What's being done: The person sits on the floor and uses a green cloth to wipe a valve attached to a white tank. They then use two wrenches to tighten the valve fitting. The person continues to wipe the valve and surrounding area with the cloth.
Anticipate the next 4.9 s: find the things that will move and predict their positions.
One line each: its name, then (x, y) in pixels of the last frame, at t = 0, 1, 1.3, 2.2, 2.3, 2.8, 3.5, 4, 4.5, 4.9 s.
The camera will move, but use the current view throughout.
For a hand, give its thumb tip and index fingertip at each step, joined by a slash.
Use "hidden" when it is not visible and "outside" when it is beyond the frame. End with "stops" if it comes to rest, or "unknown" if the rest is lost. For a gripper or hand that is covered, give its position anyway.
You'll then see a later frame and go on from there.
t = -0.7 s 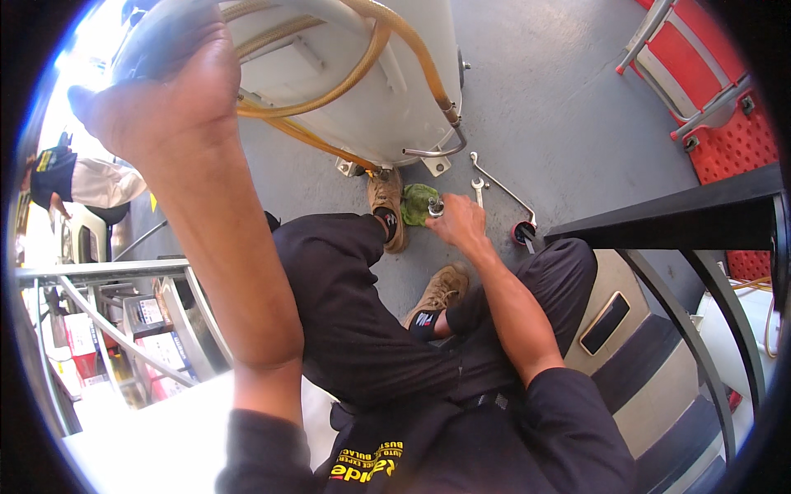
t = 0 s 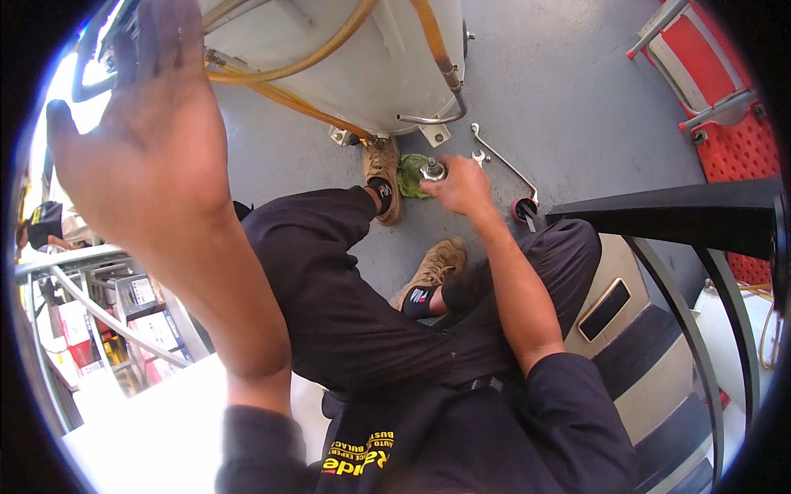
black caster wheel with metal bracket and threaded stem: (434, 172) (410, 207) (394, 210) (357, 192) (349, 193) (334, 191) (313, 181) (338, 188) (317, 165) (488, 155)
green cloth: (412, 175) (412, 175) (412, 175) (412, 175) (412, 175) (402, 190) (394, 201) (348, 214) hidden hidden
left hand: (68, 111)/(122, 20) (379, 189)/(405, 190) (380, 189)/(388, 193) (332, 172)/(348, 178) (322, 173)/(340, 181) (307, 172)/(330, 177) (271, 179)/(304, 165) (292, 176)/(336, 170) (273, 164)/(294, 138) (510, 145)/(483, 103)
right hand: (426, 184)/(443, 172) (400, 216)/(405, 194) (447, 188)/(441, 164) (493, 156)/(499, 149) (491, 164)/(498, 157) (435, 188)/(439, 175) (413, 206)/(412, 177) (423, 200)/(419, 183) (354, 205)/(370, 99) (547, 137)/(533, 72)

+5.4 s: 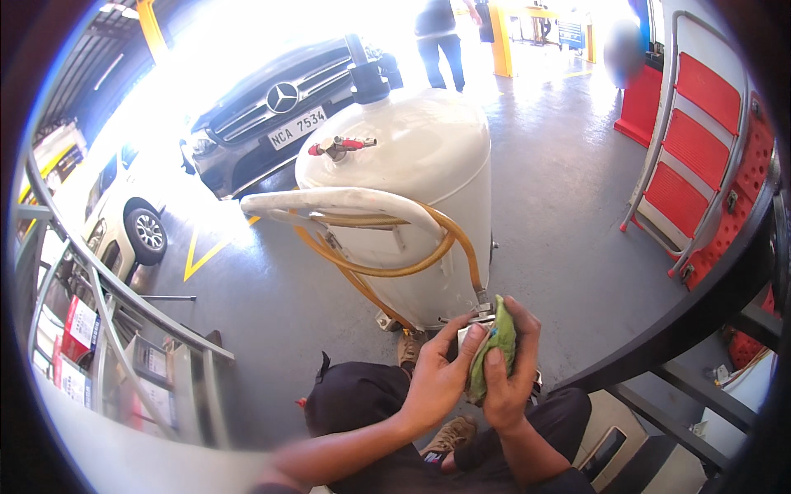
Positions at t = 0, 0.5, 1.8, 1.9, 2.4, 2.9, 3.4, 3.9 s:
black caster wheel with metal bracket and threaded stem: (472, 340) (451, 298) (431, 357) (467, 324) (431, 251) (455, 279) (463, 285) (466, 291)
green cloth: (496, 345) (552, 261) (564, 325) (684, 198) (477, 85) (453, 154) (434, 173) (433, 190)
left hand: (478, 327)/(483, 319) (461, 290)/(450, 264) (420, 295)/(460, 319) (463, 291)/(482, 290) (437, 230)/(452, 233) (465, 242)/(483, 255) (477, 251)/(503, 265) (482, 256)/(504, 272)
right hand: (496, 347)/(511, 303) (494, 287)/(481, 269) (490, 327)/(499, 315) (521, 280)/(526, 262) (467, 242)/(476, 220) (489, 295)/(503, 278) (564, 461)/(587, 467) (551, 465)/(580, 481)

